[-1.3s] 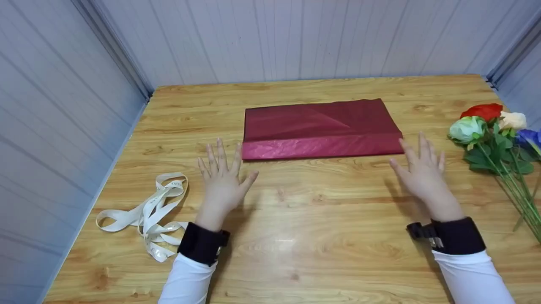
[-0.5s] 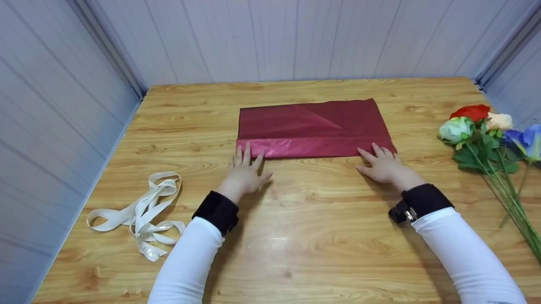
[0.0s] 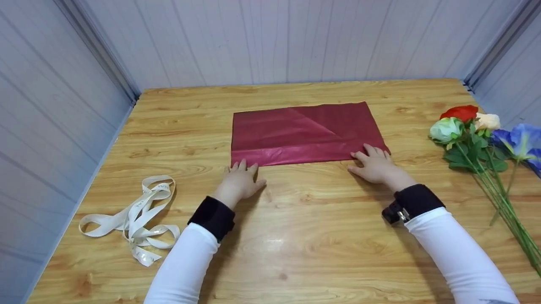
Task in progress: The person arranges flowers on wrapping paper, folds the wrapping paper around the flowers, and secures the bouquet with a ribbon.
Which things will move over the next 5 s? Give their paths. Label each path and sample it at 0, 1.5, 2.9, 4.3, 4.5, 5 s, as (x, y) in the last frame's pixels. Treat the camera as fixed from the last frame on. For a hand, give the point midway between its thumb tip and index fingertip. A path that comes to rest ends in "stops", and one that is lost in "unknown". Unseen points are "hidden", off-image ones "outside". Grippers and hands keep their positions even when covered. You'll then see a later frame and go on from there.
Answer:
burgundy wrapping paper: (308, 135) (307, 158) (309, 160) (310, 161) (310, 160) (316, 153)
left hand: (259, 170) (260, 183) (258, 181) (254, 183) (254, 183) (251, 165)
right hand: (347, 159) (347, 173) (343, 175) (372, 142) (379, 133) (383, 129)

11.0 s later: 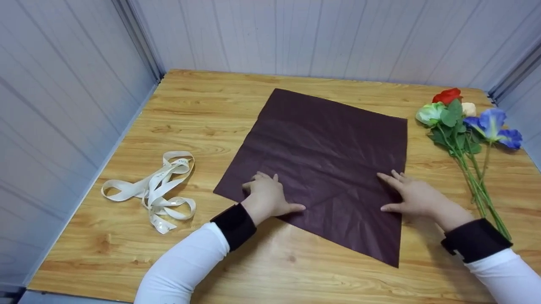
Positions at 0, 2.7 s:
red rose: (456, 127) (496, 84)
right hand: (378, 190) (478, 166)

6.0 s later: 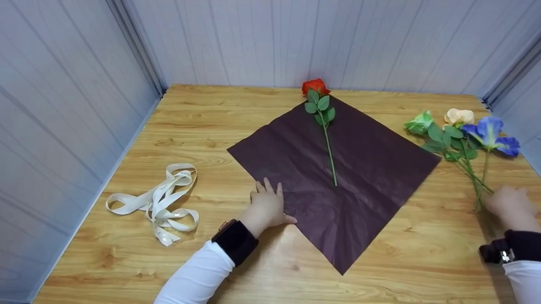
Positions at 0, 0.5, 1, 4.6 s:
pale green rose: (441, 144) (432, 131) (422, 118) (332, 122)
blue flower: (489, 144) (489, 144) (489, 144) (450, 111)

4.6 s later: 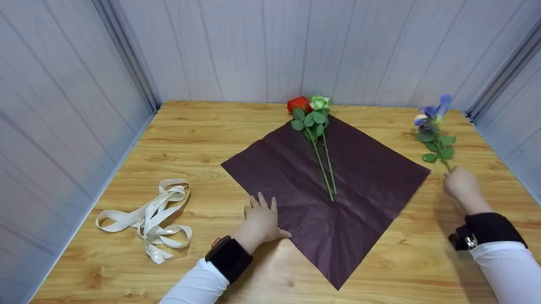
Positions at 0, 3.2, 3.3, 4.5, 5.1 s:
blue flower: (435, 124) (330, 121) stops
cream rose: (429, 138) hidden hidden (310, 116) (311, 114)

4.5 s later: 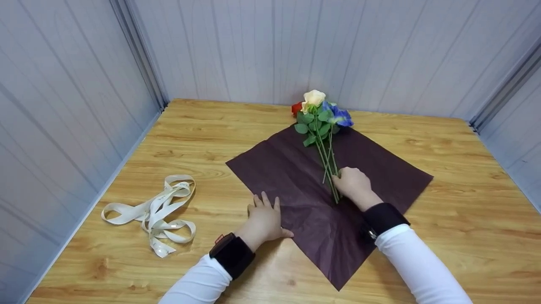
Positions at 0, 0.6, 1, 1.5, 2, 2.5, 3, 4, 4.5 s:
right hand: (337, 180) (374, 222) (366, 220) (369, 219) (374, 214) (372, 209) (336, 210) (316, 222) (359, 222)

